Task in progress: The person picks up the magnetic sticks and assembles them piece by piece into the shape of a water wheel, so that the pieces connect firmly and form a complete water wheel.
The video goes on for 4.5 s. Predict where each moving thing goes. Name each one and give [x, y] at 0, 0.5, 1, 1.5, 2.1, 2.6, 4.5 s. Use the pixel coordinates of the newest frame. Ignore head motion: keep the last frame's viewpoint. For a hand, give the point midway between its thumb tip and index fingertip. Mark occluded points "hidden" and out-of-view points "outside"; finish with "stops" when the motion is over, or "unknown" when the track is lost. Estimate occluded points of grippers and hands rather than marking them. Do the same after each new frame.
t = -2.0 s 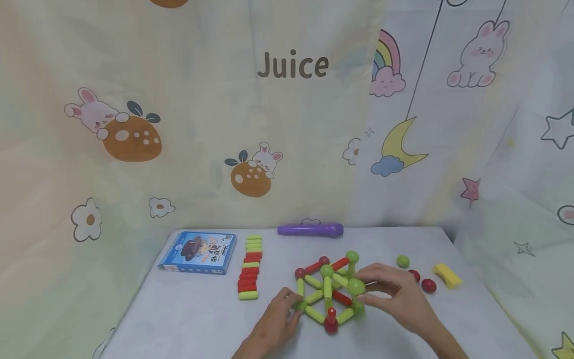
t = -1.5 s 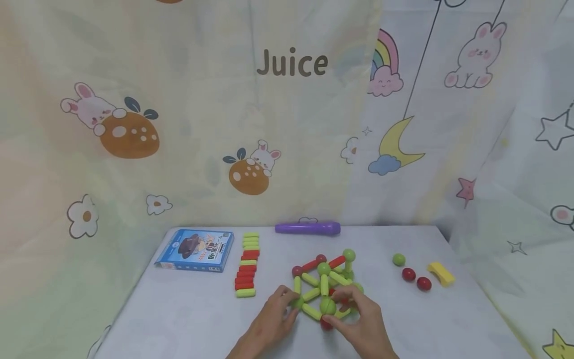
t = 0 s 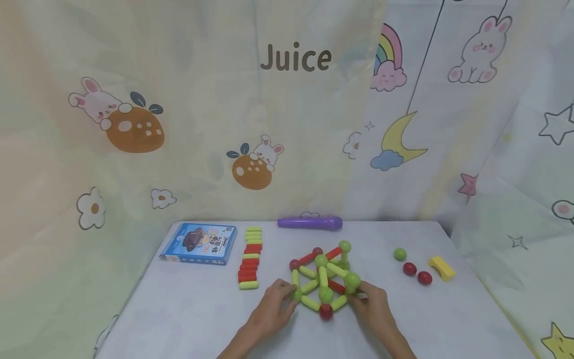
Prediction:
green magnetic stick: [248, 285] [248, 286] [256, 292] [301, 267] [302, 265] [309, 270] [309, 270]
red magnetic stick: [248, 279] [248, 279] [248, 279] [248, 279] [248, 279] [247, 281] [299, 288]
left hand: [301, 298] [247, 286] [255, 295] [298, 272] [298, 272] [242, 282] [301, 290]

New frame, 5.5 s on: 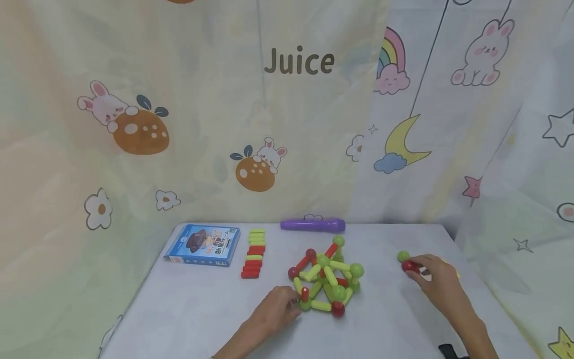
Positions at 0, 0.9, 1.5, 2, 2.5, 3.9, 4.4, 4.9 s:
red and green magnetic wheel structure: [326, 279] [325, 277] [327, 279] [327, 278] [327, 278] [322, 290] [323, 285] [323, 276]
green magnetic ball: [338, 293] [338, 293] [338, 293] [338, 293] [338, 293] [322, 304] [318, 308] [311, 304]
red magnetic stick: [305, 295] [305, 295] [307, 295] hidden hidden [292, 291] hidden hidden
red magnetic ball: [410, 267] [303, 284] [302, 286] [302, 286] [302, 287] [290, 279] [290, 276] [288, 270]
left hand: [305, 309] [306, 312] [308, 303] [313, 294] [311, 292] [289, 272] [290, 263] [292, 254]
right hand: [408, 272] [304, 291] [352, 249] [368, 270] [371, 273] [352, 264] [349, 269] [358, 258]

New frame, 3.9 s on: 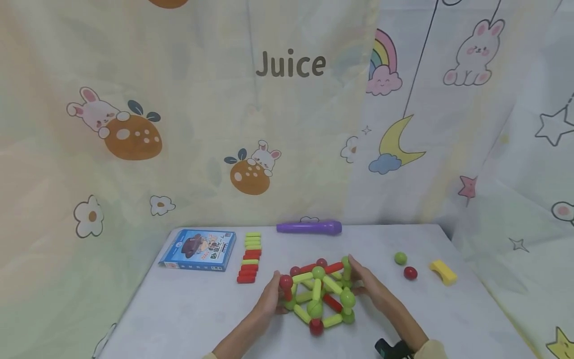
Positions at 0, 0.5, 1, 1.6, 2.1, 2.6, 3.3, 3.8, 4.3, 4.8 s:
red and green magnetic wheel structure: [318, 293] [319, 288] [319, 279] [317, 286] [319, 291] [319, 292] [318, 290] [316, 287] stops
green magnetic ball: [315, 309] [310, 314] [302, 310] [297, 321] [298, 328] [298, 329] [297, 328] [297, 322] stops
green magnetic stick: [302, 277] [303, 277] [302, 273] [298, 297] [300, 310] [300, 312] [301, 310] [300, 305] stops
red magnetic ball: [286, 282] [286, 279] [284, 273] [281, 296] [282, 311] [282, 314] hidden hidden [279, 305] [280, 304]
left hand: [285, 275] [286, 266] [287, 257] [290, 266] [290, 279] [290, 282] [293, 280] [293, 275] [292, 285] [293, 288]
right hand: [349, 266] [345, 271] [354, 260] [352, 270] [346, 280] [343, 287] [342, 288] [339, 284] [346, 288] [347, 288]

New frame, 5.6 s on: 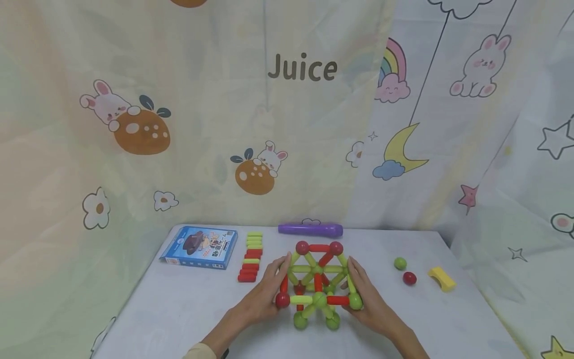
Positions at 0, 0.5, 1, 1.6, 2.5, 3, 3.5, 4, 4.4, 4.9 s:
green magnetic ball: [300, 321] [301, 317] [301, 310] [305, 310] [308, 310] stops
green magnetic stick: [301, 299] [302, 290] [303, 284] [304, 275] [308, 277] [305, 275] [302, 267] stops
red magnetic stick: [284, 284] [285, 276] [284, 270] hidden hidden [288, 285] stops
red magnetic ball: [283, 300] [285, 292] [287, 285] [287, 273] [292, 277] [289, 275] [283, 265] stops
red magnetic stick: [247, 279] [247, 279] [247, 279] [247, 279] [247, 279] [247, 279] [247, 279] [248, 280] [252, 283] [282, 291]
left hand: [290, 282] [291, 274] [290, 268] [291, 268] [295, 288] [295, 289] [265, 280] [244, 283] [252, 284] [278, 285]
right hand: [348, 284] [345, 278] [344, 272] [344, 273] [349, 294] stops

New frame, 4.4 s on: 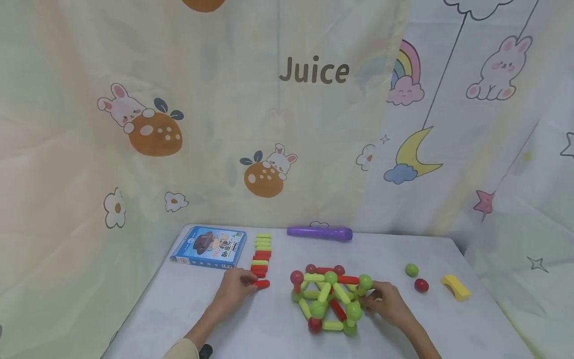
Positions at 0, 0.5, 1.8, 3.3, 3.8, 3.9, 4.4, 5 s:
red magnetic stick: [261, 284] [291, 294] [306, 292] [299, 267] stops
red magnetic stick: [258, 274] [258, 274] [258, 274] [256, 278] [259, 282] [258, 282] [293, 297] [308, 298]
left hand: [261, 286] [287, 288] [294, 283] [251, 277] [257, 283] [258, 283] [284, 291] [297, 292]
right hand: [362, 300] [362, 300] [361, 300] [353, 318] stops

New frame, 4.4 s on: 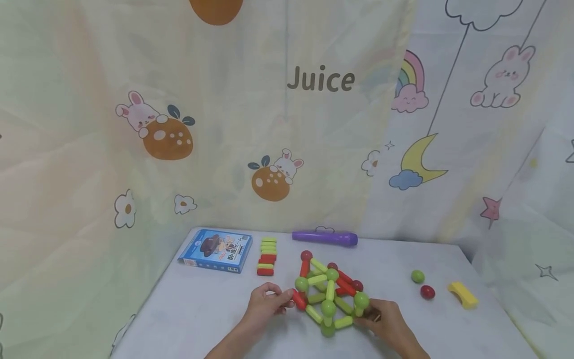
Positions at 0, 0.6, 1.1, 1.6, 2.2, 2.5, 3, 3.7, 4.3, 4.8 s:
green magnetic ball: [301, 284] [301, 284] [301, 284] [302, 285] [300, 271] [301, 269] [308, 253] stops
green magnetic stick: [319, 266] [319, 266] [319, 266] [320, 265] [323, 259] [324, 258] [334, 259] stops
red magnetic ball: [306, 256] [306, 256] [306, 256] [308, 254] [313, 247] [315, 247] [335, 246] stops
red magnetic stick: [304, 269] [304, 269] [304, 269] [304, 270] [307, 259] [308, 258] [322, 250] stops
red magnetic stick: [298, 298] [313, 299] [316, 296] [316, 296] [309, 284] [309, 283] [305, 267] stops
red magnetic stick: [265, 272] [265, 272] [265, 272] [265, 272] [265, 272] [265, 272] [265, 272] [267, 273] [294, 294] [312, 296]
left hand: [290, 292] [302, 293] [306, 294] [297, 293] [299, 297] [305, 300] [297, 283] [264, 277] [290, 287] [302, 290]
right hand: [359, 321] [359, 322] [359, 322] [361, 316] [365, 309] [364, 309] [362, 321] stops

